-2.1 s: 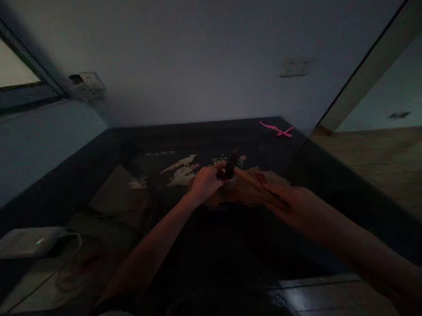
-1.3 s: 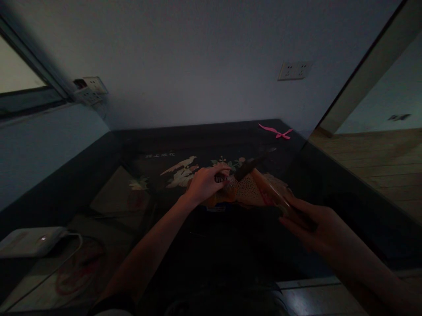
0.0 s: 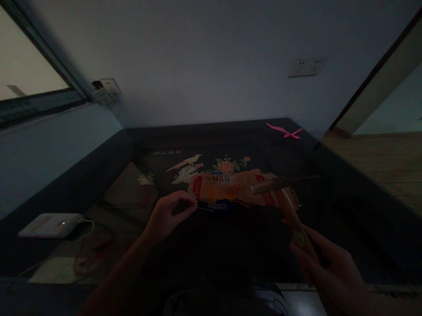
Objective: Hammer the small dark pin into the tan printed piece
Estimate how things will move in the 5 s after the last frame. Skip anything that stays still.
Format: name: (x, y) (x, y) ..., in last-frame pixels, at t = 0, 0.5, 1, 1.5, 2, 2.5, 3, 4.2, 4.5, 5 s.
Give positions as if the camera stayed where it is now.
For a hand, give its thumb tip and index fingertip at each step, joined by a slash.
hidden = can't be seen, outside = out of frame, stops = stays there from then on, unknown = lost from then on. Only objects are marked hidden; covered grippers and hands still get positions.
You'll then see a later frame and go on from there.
hammer with wooden handle: (291, 216) (288, 214) (284, 211) (286, 203) (259, 178) (255, 176) (261, 175) (260, 179) (261, 181) (267, 187)
small dark pin: (205, 208) (230, 168) (232, 173) (231, 177) (230, 176) (230, 178) (231, 176) (231, 178) (231, 178) hidden
left hand: (194, 207)/(194, 206) (230, 166)/(232, 162) (231, 172)/(236, 169) (230, 175)/(235, 172) (230, 177)/(232, 170) (231, 178)/(231, 173) (230, 179)/(231, 176) (229, 179)/(233, 172) (230, 178)/(233, 170) (207, 177)/(209, 165)
right hand: (289, 242)/(284, 224) (286, 242)/(279, 221) (281, 236)/(275, 218) (283, 228)/(278, 211) (269, 201)/(256, 185) (269, 197)/(252, 180) (272, 196)/(257, 178) (270, 201)/(256, 180) (273, 204)/(258, 185) (267, 207)/(260, 190)

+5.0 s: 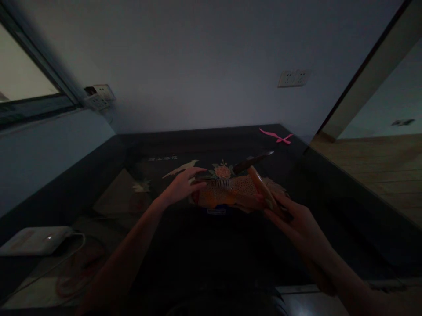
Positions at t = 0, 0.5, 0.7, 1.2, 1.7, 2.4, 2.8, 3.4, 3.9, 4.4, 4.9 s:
hammer with wooden handle: (265, 190) (276, 186) (265, 183) (246, 184) (245, 188) (255, 181) (254, 185) stops
left hand: (206, 183)/(208, 171) (216, 189)/(216, 180) (221, 186)/(222, 181) (220, 186)/(220, 185) (220, 187)/(221, 185) (216, 188)/(218, 180) (210, 184)/(211, 185) (212, 185)/(212, 186) (215, 188)/(216, 184) stops
right hand: (266, 210)/(258, 194) (277, 205)/(269, 190) (271, 202)/(257, 185) (253, 202)/(246, 196) (256, 204)/(245, 198) (262, 199)/(252, 192) (256, 202)/(249, 190) (255, 204)/(249, 197) (254, 203)/(248, 195) (255, 203)/(249, 190) (255, 204)/(249, 195)

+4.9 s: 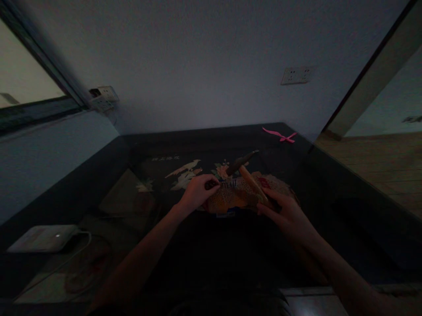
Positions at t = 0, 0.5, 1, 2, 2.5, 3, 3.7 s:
hammer with wooden handle: (255, 186) (260, 185) (312, 217) (317, 254) (284, 211) (273, 190) (270, 186)
tan printed cardboard piece: (245, 192) (245, 192) (248, 192) (274, 166) (285, 153) (287, 152) (284, 151)
small blue box: (227, 212) (227, 212) (227, 214) (254, 186) (266, 169) stops
left hand: (218, 186)/(220, 186) (218, 187)/(219, 181) (215, 215)/(209, 179) (249, 182)/(241, 163) (263, 166)/(255, 150) (265, 166)/(255, 147) (232, 210)/(237, 202)
right hand: (258, 204)/(251, 195) (260, 204)/(255, 192) (314, 230)/(298, 222) (323, 263)/(313, 247) (289, 215)/(280, 208) (275, 194)/(269, 188) (273, 189)/(266, 184)

